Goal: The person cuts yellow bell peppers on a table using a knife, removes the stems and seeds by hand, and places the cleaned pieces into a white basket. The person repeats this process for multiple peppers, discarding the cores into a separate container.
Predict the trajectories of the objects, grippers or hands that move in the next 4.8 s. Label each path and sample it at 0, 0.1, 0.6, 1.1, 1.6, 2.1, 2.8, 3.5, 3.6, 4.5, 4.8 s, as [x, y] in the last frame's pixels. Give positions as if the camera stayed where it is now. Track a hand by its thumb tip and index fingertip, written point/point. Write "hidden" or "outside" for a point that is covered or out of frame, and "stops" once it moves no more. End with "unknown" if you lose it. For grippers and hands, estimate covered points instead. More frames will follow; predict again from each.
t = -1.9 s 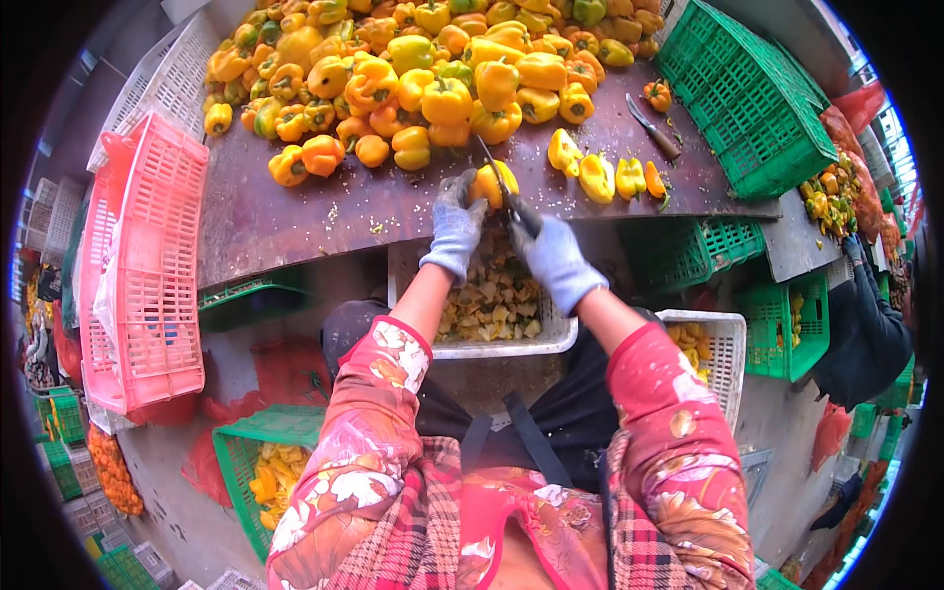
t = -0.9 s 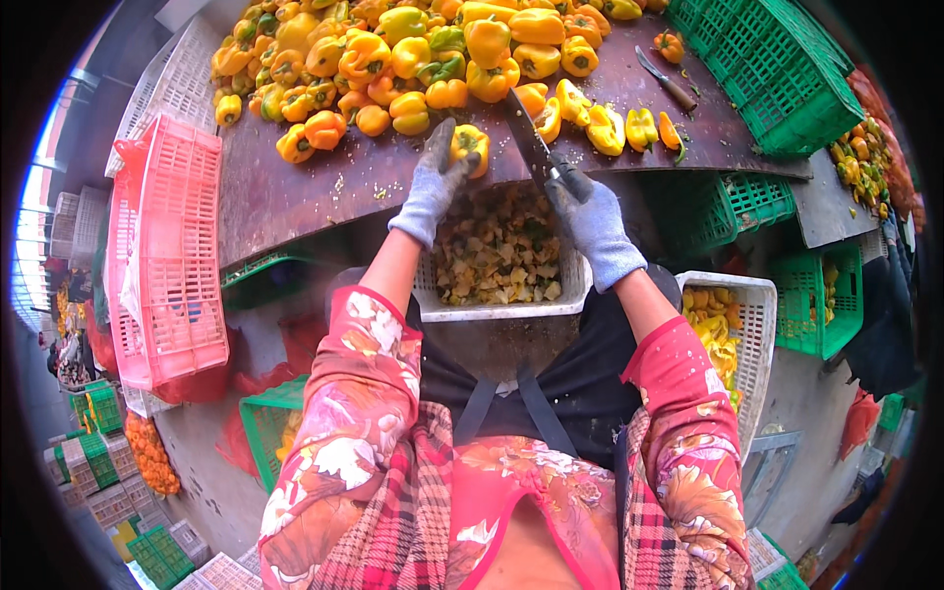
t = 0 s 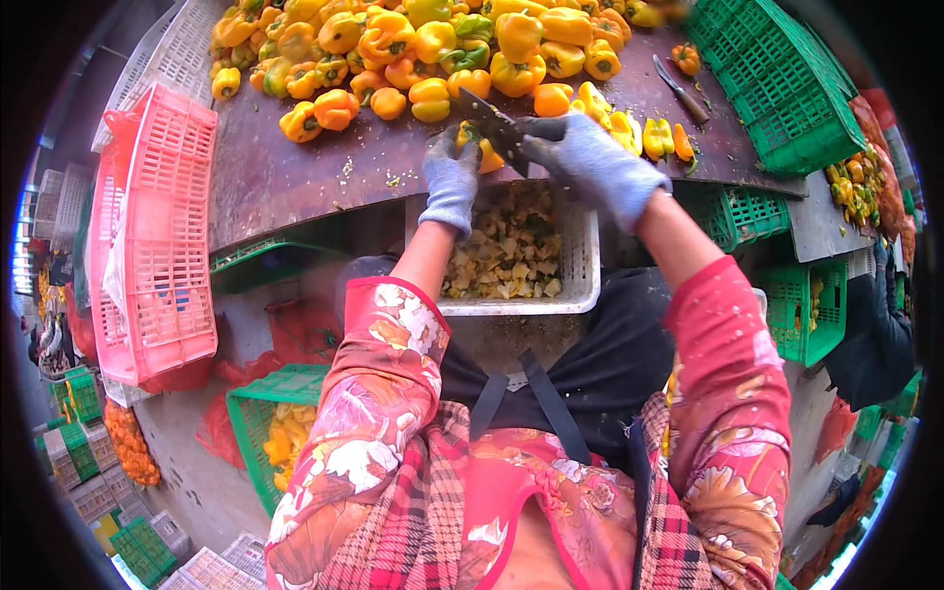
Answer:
black cleaver: [496, 130] [487, 135] [535, 143] [514, 144] [505, 141] [486, 140] [476, 170] [499, 140] [472, 137] [415, 136] [415, 141]
large yellow bell pepper: [481, 149] [485, 140] [524, 145] stops
yellow bell pepper: [429, 100] [429, 100] [425, 99] [473, 142] [473, 150] [465, 140] [472, 92] stops
small orange bell pepper: [469, 84] [469, 84] [469, 84] [469, 84] [469, 84] [469, 84] [407, 93] [410, 153] [406, 152] [396, 153] [402, 148]
left hand: [475, 144]/[463, 130] [473, 148]/[460, 131] [419, 99]/[412, 74] [468, 135]/[448, 133] [469, 143]/[458, 134] [462, 131]/[447, 123] [405, 88]/[405, 94] [398, 139]/[393, 132] [397, 144]/[390, 132] [407, 142]/[402, 143] [403, 141]/[399, 139]
right hand: [522, 147]/[513, 137] [500, 173]/[499, 154] [561, 214]/[564, 174] [542, 201]/[545, 175] [538, 176]/[532, 155] [508, 180]/[506, 155] [525, 238]/[518, 198] [539, 196]/[539, 170] [517, 200]/[519, 169] [443, 148]/[438, 144] [435, 169]/[437, 159]

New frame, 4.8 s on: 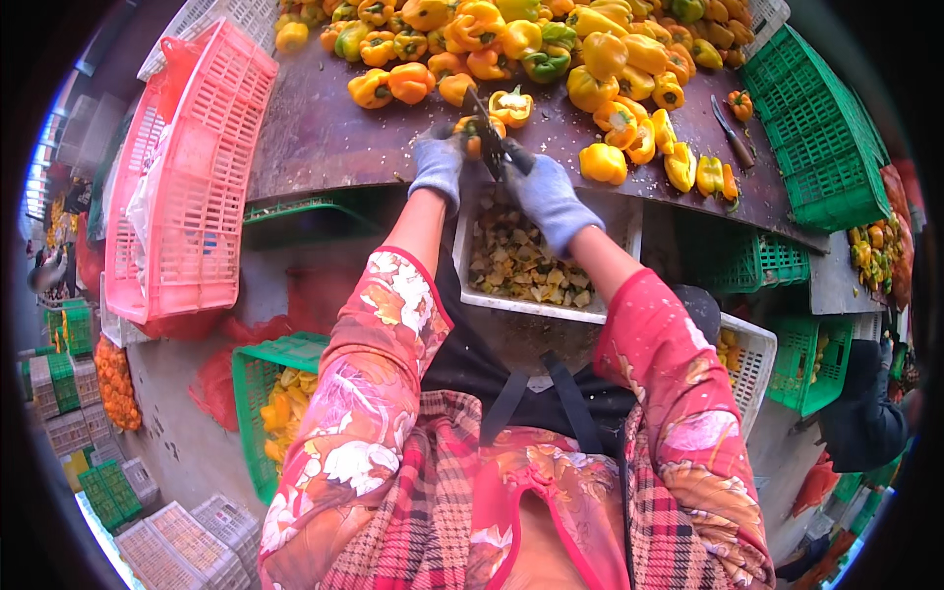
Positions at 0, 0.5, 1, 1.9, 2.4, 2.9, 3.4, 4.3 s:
black cleaver: [485, 133] [602, 132] [599, 146] [522, 110] [463, 164] [526, 135] [509, 146] [475, 131]
small orange bell pepper: [476, 136] [463, 134] [463, 134] [463, 134] [454, 138] [513, 133] [514, 133] hidden
small round orange pepper: [456, 88] [455, 91] [518, 133] [523, 126] [552, 127] stops
orange bell pepper: [410, 83] [410, 83] [410, 83] [410, 83] [415, 108] [468, 138] [460, 143] [464, 147]
left hand: [466, 131]/[462, 129] [451, 101]/[443, 82] [514, 145]/[521, 111] [509, 142]/[505, 125] [413, 109]/[402, 90] [458, 148]/[457, 128] [441, 138]/[436, 139] [457, 136]/[449, 138]
right hand: [502, 163]/[503, 154] [620, 197]/[623, 177] [614, 212]/[621, 186] [538, 168]/[542, 150] [500, 216]/[501, 193] [545, 190]/[551, 165] [544, 209]/[544, 178] [510, 156]/[509, 145]

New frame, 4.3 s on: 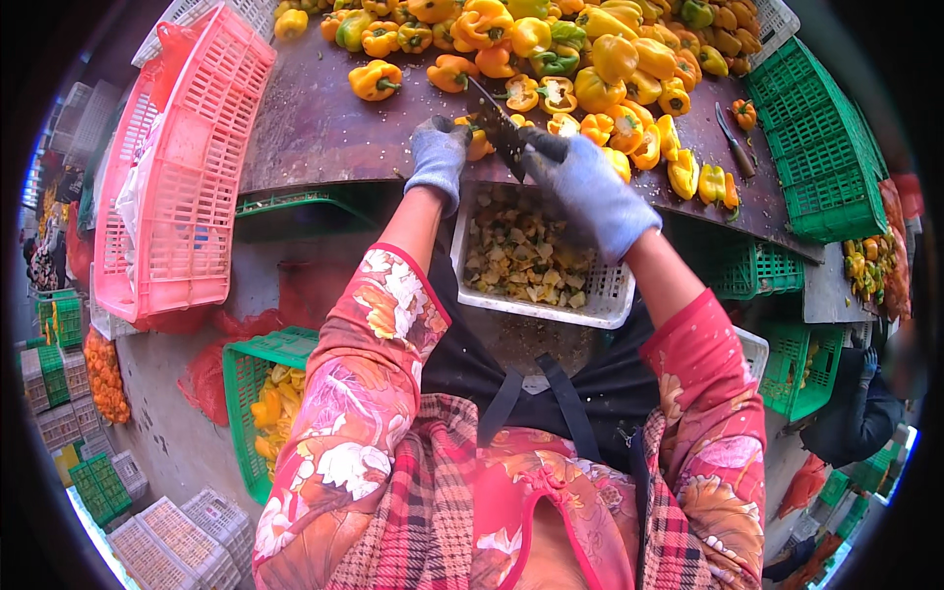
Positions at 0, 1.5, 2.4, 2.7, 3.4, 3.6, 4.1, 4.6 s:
black cleaver: [496, 127] [764, 188] stops
orange bell pepper: [475, 140] [447, 134] stops
blemished yellow pepper half: hidden hidden [618, 253] [621, 242] [615, 254] [607, 236] [617, 236] [623, 190]
left hand: [468, 128]/[459, 130] [566, 257]/[564, 243] [603, 284]/[626, 245] [624, 274]/[627, 239] [620, 285]/[623, 256] [603, 263]/[598, 245] [581, 253]/[578, 224] [617, 210]/[621, 184]
right hand: [528, 155]/[526, 143] [747, 219]/[760, 213] [626, 208]/[597, 203] [615, 218]/[600, 210] [604, 231]/[593, 223] [615, 214]/[603, 210] [641, 211]/[624, 208] [739, 162]/[739, 166]

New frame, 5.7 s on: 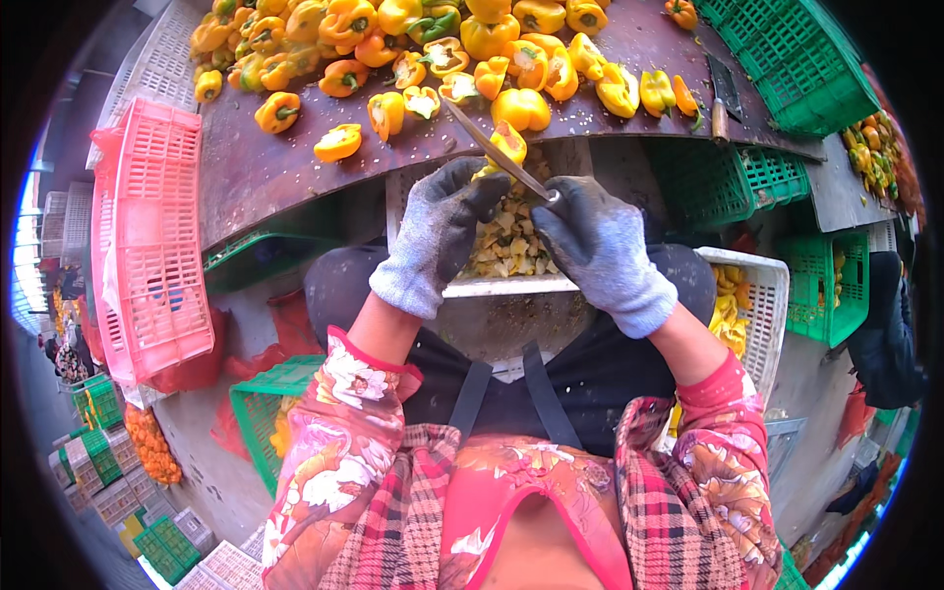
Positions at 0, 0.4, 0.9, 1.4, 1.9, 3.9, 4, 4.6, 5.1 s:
small curved knife: [499, 153] [463, 235] [473, 271] [539, 245] [610, 195] [648, 49] stops
large yellow bell pepper: [521, 109] [521, 109] [521, 109] [521, 109] [521, 108] [533, 177] [534, 177] [523, 160] [583, 167]
blemished yellow pepper half: [504, 149] [465, 200] [452, 253] [500, 216] hidden hidden hidden hidden hidden
left hand: [499, 182]/[504, 176] [453, 228]/[462, 219] [431, 295]/[430, 271] [441, 217]/[511, 211] [543, 144]/[526, 109] [553, 203]/[557, 183] [558, 208]/[559, 185] [535, 193]/[530, 178] [553, 212]/[571, 174]
right hand: [544, 216]/[556, 189] [517, 261]/[528, 238] [530, 285]/[540, 264] [532, 252]/[534, 264] [588, 219]/[584, 231] [537, 156]/[534, 137] [540, 148]/[529, 138] [550, 122]/[539, 122] [612, 124]/[574, 139]

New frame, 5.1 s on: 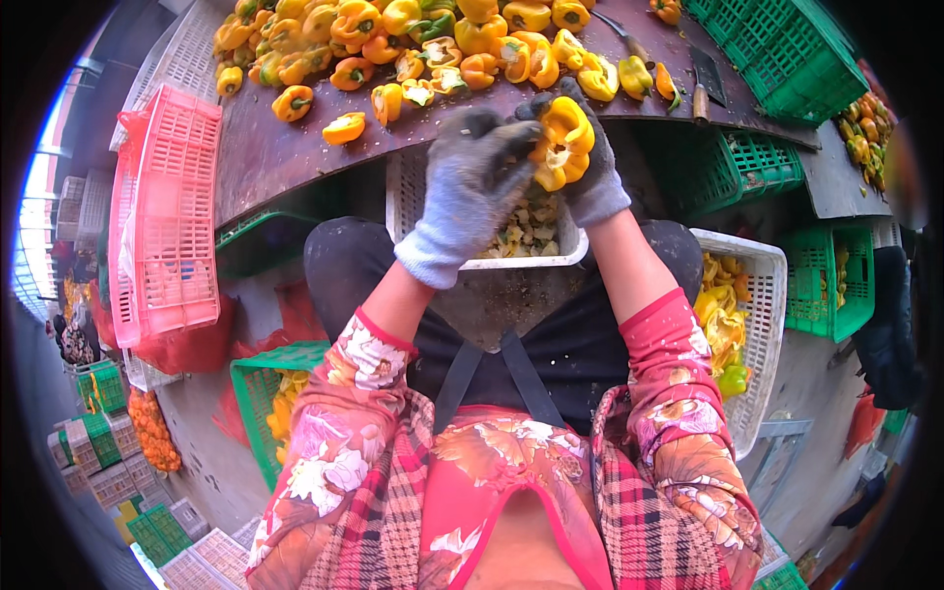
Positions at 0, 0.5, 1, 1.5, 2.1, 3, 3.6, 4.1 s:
large yellow bell pepper: [562, 143] [544, 146] [529, 149] [293, 198] hidden hidden hidden hidden
yellow pepper half: [597, 78] [597, 78] [597, 78] [597, 78] [606, 69] [532, 140] [541, 156] [565, 126]
left hand: [522, 170]/[534, 132] [533, 152]/[533, 138] [503, 186]/[505, 165] [284, 224]/[288, 206] [301, 242]/[293, 215] [548, 176]/[519, 147] [536, 185]/[536, 168] [540, 191]/[545, 136]
right hand: [574, 92]/[540, 107] [515, 147]/[510, 127] [552, 111]/[534, 123] [602, 89]/[612, 90] [613, 69]/[614, 72] [507, 144]/[506, 99] [528, 125]/[517, 104] [582, 71]/[550, 67]

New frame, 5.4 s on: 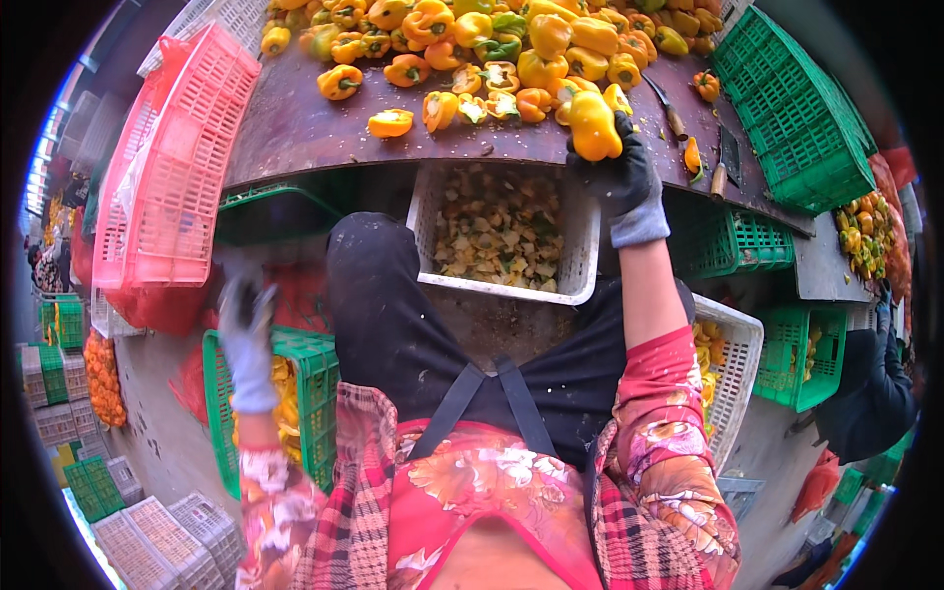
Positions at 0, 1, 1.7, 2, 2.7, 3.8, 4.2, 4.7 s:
yellow-green pepper half: [593, 127] [576, 173] [575, 190] [589, 189] [710, 252] hidden hidden hidden
narrow orange pepper half: [692, 156] [692, 156] [692, 156] [692, 156] [692, 156] [558, 160] [576, 189] [584, 207]
left hand: [278, 297]/[259, 275] [548, 158]/[558, 149] [595, 223]/[596, 188] [605, 223]/[605, 192] [507, 235]/[520, 203] [569, 193]/[563, 161] [599, 224]/[596, 190] [589, 227]/[592, 207]
right hand: [627, 120]/[596, 112] [563, 180]/[578, 147] [572, 183]/[567, 150] [588, 181]/[584, 149] [722, 214]/[716, 216] [598, 153]/[582, 143] [580, 149]/[564, 145] [567, 182]/[556, 159]

